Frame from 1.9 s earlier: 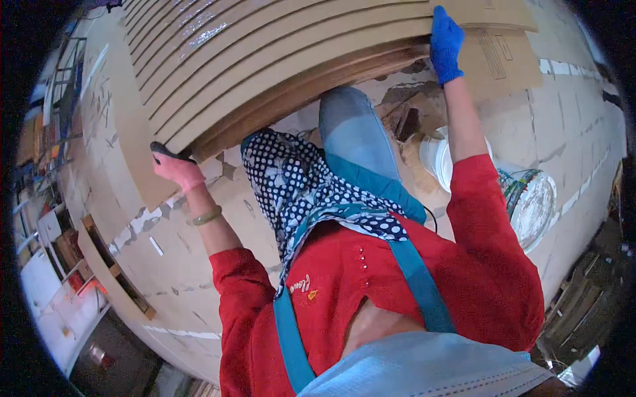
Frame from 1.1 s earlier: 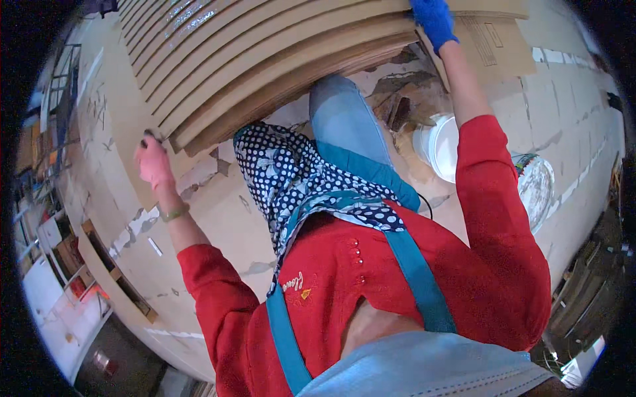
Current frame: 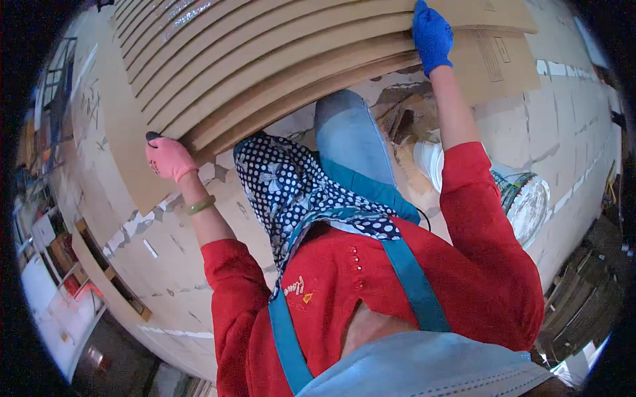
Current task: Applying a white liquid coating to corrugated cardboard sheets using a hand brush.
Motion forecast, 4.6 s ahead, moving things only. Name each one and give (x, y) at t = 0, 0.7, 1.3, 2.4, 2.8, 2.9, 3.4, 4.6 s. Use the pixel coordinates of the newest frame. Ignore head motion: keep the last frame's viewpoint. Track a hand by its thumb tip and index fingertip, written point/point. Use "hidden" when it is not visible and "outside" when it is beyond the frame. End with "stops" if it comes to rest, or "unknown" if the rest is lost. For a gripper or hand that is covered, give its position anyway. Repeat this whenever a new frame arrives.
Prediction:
stack of brown cardboard sheets: (268, 55) (275, 51) (265, 46) (275, 52) (269, 54) (266, 61) (262, 73) (272, 52)
left hand: (153, 139)/(155, 140) (148, 113)/(158, 107) (159, 118)/(160, 117) (150, 149)/(147, 142) (156, 136)/(161, 137) (155, 139)/(158, 141) (165, 146)/(168, 151) (152, 137)/(156, 139)
right hand: (430, 15)/(432, 10) outside outside/(413, 4) (436, 18)/(431, 15) (424, 12)/(428, 15) (419, 10)/(422, 14) (410, 17)/(417, 17) (423, 8)/(425, 20)

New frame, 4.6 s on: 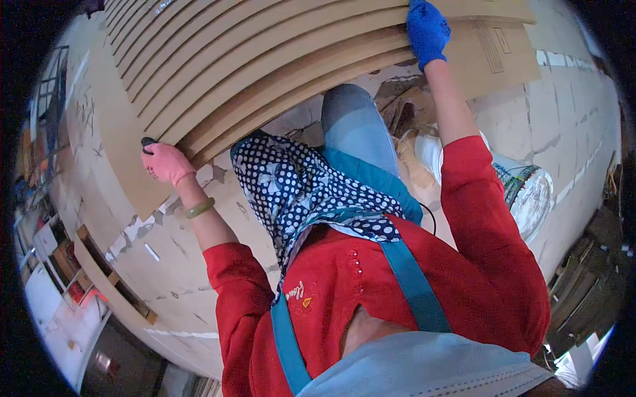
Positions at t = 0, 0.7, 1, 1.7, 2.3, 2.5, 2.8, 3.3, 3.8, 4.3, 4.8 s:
stack of brown cardboard sheets: (263, 52) (263, 24) (253, 38) (274, 55) (270, 56) (269, 56) (268, 57) (267, 59) (272, 65) (276, 63) (252, 51)
left hand: (147, 146)/(151, 147) (147, 117)/(165, 119) (161, 121)/(157, 133) (161, 119)/(178, 118) (171, 142)/(178, 152) (158, 147)/(164, 156) (151, 151)/(146, 142) (153, 143)/(156, 147) (154, 138)/(161, 141) (148, 134)/(147, 142) (153, 124)/(161, 123)
right hand: outside/(421, 12) outside (405, 1)/outside outside (422, 11)/(426, 11) (429, 2)/(427, 5) (434, 5)/(429, 8) (422, 10)/(420, 5) (421, 1)/(425, 8) outside/(429, 4) outside

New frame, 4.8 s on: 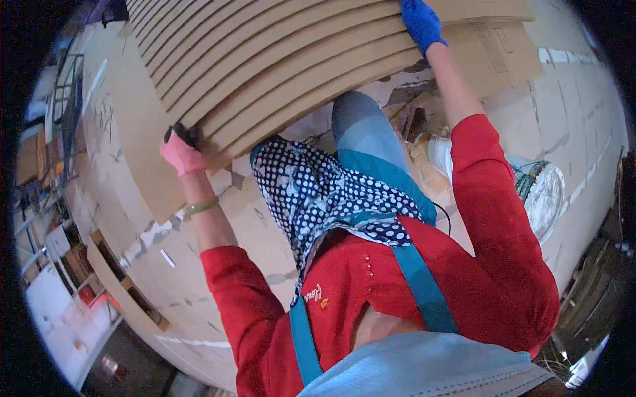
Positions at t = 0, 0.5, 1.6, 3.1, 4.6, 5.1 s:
stack of brown cardboard sheets: (273, 58) (271, 45) (285, 79) (285, 69) (279, 53) (278, 80)
left hand: (177, 124)/(185, 123) (179, 126)/(183, 125) (204, 144)/(202, 147) (186, 137)/(188, 144) (194, 136)/(196, 137) (182, 132)/(183, 136)
right hand: outside/(412, 0) (408, 2)/(413, 5) (432, 28)/(431, 20) (424, 20)/(419, 10) (429, 20)/(431, 16) (422, 14)/(422, 5)

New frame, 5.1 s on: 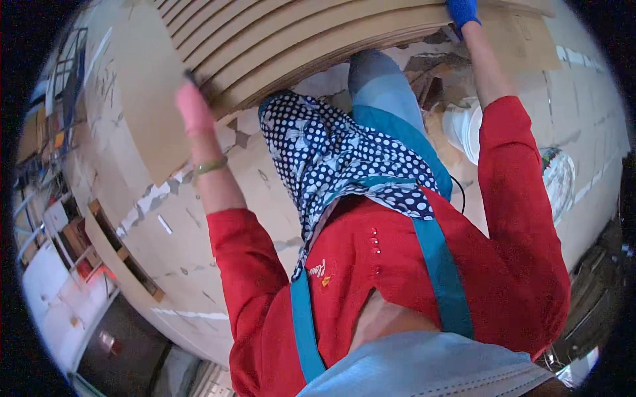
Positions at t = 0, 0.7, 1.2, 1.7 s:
stack of brown cardboard sheets: (298, 32) (288, 16) outside outside
left hand: (192, 71)/(191, 78) (188, 69)/(193, 69) (187, 23)/(181, 29) (181, 13)/(175, 32)
right hand: outside outside outside (427, 119)/(435, 105)

